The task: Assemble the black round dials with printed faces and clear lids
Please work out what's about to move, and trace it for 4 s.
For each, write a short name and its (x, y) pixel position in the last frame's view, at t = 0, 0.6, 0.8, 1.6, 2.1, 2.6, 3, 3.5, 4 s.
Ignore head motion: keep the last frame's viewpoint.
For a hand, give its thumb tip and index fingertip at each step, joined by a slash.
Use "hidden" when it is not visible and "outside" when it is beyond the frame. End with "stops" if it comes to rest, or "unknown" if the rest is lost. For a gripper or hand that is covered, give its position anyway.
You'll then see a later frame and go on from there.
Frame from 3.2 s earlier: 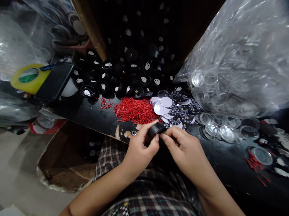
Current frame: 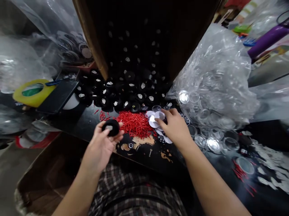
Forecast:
black round dial casing: (111, 128) (138, 142) (141, 139) (151, 140) (151, 150) (135, 143) (137, 141) (143, 137) (145, 139)
printed dial face: hidden (168, 121) (158, 134) (153, 140) (152, 152) (136, 143) (138, 141) (143, 137) (147, 141)
red pointer needle: hidden hidden hidden hidden hidden hidden (147, 137) (145, 142) (147, 142)
left hand: (110, 128)/(106, 123) (131, 136)/(141, 134) (129, 133)/(141, 130) (150, 142)/(151, 131) (153, 154)/(155, 144) (136, 144)/(136, 139) (136, 141)/(137, 135) (141, 138)/(140, 128) (147, 144)/(146, 137)
right hand: (158, 119)/(160, 112) (167, 126)/(162, 121) (156, 138)/(154, 128) (156, 136)/(160, 137) (157, 150)/(160, 147) (149, 134)/(151, 135) (147, 138)/(148, 141) (148, 144)/(148, 147) (151, 144)/(152, 149)

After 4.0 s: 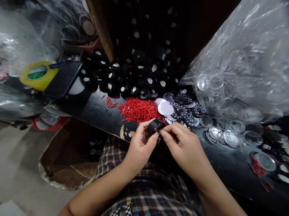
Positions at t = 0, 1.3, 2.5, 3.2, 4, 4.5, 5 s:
black round dial casing: (156, 127) (161, 129) (147, 147) hidden hidden hidden hidden
black round dial casing: hidden hidden hidden (105, 88) (148, 131) (146, 126) (149, 128)
clear round lid: hidden (220, 133) (148, 145) hidden hidden hidden hidden
printed dial face: hidden hidden hidden hidden hidden (175, 111) (164, 126)
left hand: (158, 132)/(157, 124) (158, 130)/(160, 120) (145, 152)/(148, 140) (111, 89)/(103, 80) (145, 126)/(148, 124) (140, 121)/(148, 120) (141, 126)/(147, 119)
right hand: (162, 132)/(162, 138) (207, 132)/(209, 125) (161, 132)/(157, 141) (154, 140)/(152, 147) (167, 109)/(168, 103) (170, 109)/(172, 105) (167, 126)/(165, 117)

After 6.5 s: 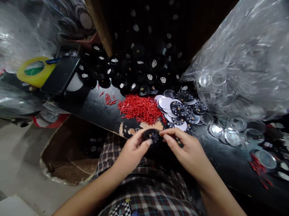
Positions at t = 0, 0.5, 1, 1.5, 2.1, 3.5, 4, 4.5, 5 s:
black round dial casing: (151, 138) (142, 126) (144, 120) (156, 124) (156, 127) (160, 125) (159, 125) (160, 122) (148, 100)
clear round lid: hidden hidden hidden hidden hidden (178, 125) (170, 128) (245, 194) hidden
printed dial face: (152, 138) (143, 126) (145, 120) (158, 125) hidden (160, 125) (159, 125) (160, 123) (148, 101)
red pointer needle: hidden hidden (161, 128) (158, 128) hidden (160, 124) (159, 125) (160, 123) (148, 101)
left hand: (152, 139)/(154, 130) (144, 125)/(146, 120) (149, 123)/(146, 111) (159, 130)/(159, 121) (157, 131)/(160, 119) (153, 121)/(161, 118) (155, 123)/(160, 121) (156, 118)/(161, 119) (145, 99)/(147, 98)
right hand: (165, 136)/(161, 135) (158, 123)/(160, 126) (163, 129)/(164, 134) (163, 131)/(163, 136) (162, 133)/(166, 142) (181, 130)/(179, 123) (178, 126)/(173, 118) (252, 193)/(241, 184) (216, 183)/(203, 180)

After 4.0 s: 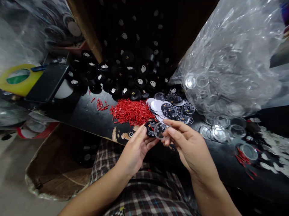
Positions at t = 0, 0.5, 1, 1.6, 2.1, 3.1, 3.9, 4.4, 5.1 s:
black round dial casing: (151, 128) (152, 126) (139, 105) (157, 129) (162, 131) (139, 149) hidden hidden hidden
black round dial casing: hidden hidden hidden hidden hidden hidden (122, 96) (145, 129) (147, 124)
clear round lid: (161, 131) (235, 189) hidden hidden hidden hidden hidden hidden hidden
clear round lid: hidden hidden (209, 130) (197, 128) (177, 131) (140, 147) hidden hidden hidden
printed dial face: (151, 128) (152, 126) (139, 105) (158, 129) (162, 131) hidden hidden hidden hidden
printed dial face: hidden hidden hidden hidden hidden hidden hidden (167, 109) (168, 116)
red pointer needle: (151, 128) (152, 126) (139, 105) (157, 130) (162, 131) hidden hidden hidden hidden
left hand: (147, 127)/(152, 124) (147, 121)/(153, 122) (135, 104)/(138, 103) (154, 125)/(158, 123) (153, 127)/(162, 126) (138, 150)/(141, 136) (124, 104)/(117, 88) (148, 133)/(148, 123) (143, 121)/(148, 117)
right hand: (168, 128)/(163, 121) (241, 186)/(230, 179) (208, 181)/(197, 179) (193, 131)/(194, 123) (177, 139)/(176, 136) (145, 129)/(145, 139) (150, 127)/(145, 127) (164, 116)/(164, 111) (174, 115)/(168, 112)

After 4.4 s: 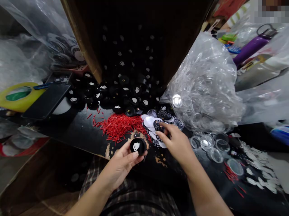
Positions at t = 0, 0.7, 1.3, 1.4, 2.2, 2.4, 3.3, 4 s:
black round dial casing: (138, 146) (140, 142) (146, 146) (145, 147) (113, 146) (122, 143) (136, 145) (140, 145)
printed dial face: (158, 126) (159, 134) (148, 146) (146, 148) (113, 146) (123, 143) hidden hidden
red pointer needle: hidden hidden hidden hidden hidden (134, 141) (138, 149) hidden
left hand: (140, 151)/(141, 141) (136, 139)/(142, 134) (146, 150)/(146, 137) (147, 152)/(148, 140) (114, 146)/(115, 139) (122, 142)/(125, 137) (137, 150)/(137, 139) (140, 150)/(140, 137)
right hand: (156, 133)/(156, 128) (164, 134)/(159, 130) (150, 141)/(154, 143) (148, 144)/(154, 145) (130, 137)/(132, 139) (135, 144)/(137, 143) (141, 150)/(144, 158) (144, 148)/(143, 150)

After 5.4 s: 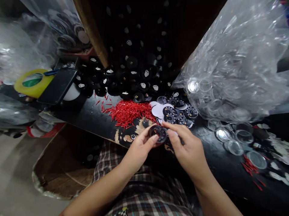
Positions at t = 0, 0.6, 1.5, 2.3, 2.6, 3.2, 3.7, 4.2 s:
black round dial casing: (157, 134) (107, 149) hidden hidden hidden hidden hidden hidden
black round dial casing: hidden hidden (150, 128) (154, 130) (154, 133) (139, 135) (142, 129) (142, 126)
clear round lid: (158, 134) (107, 148) hidden hidden hidden hidden hidden hidden
printed dial face: hidden hidden hidden (156, 130) (156, 135) (140, 135) (143, 129) (143, 126)
left hand: (160, 136)/(160, 126) (109, 152)/(111, 138) (151, 134)/(153, 123) (152, 130)/(153, 120) (156, 136)/(156, 126) (141, 136)/(141, 130) (141, 130)/(146, 127) (145, 130)/(141, 118)
right hand: (166, 133)/(159, 126) (153, 129)/(148, 136) (153, 131)/(152, 131) (162, 127)/(162, 129) (157, 130)/(164, 132) (157, 128)/(159, 131) (156, 132)/(154, 132) (158, 134)/(157, 138)

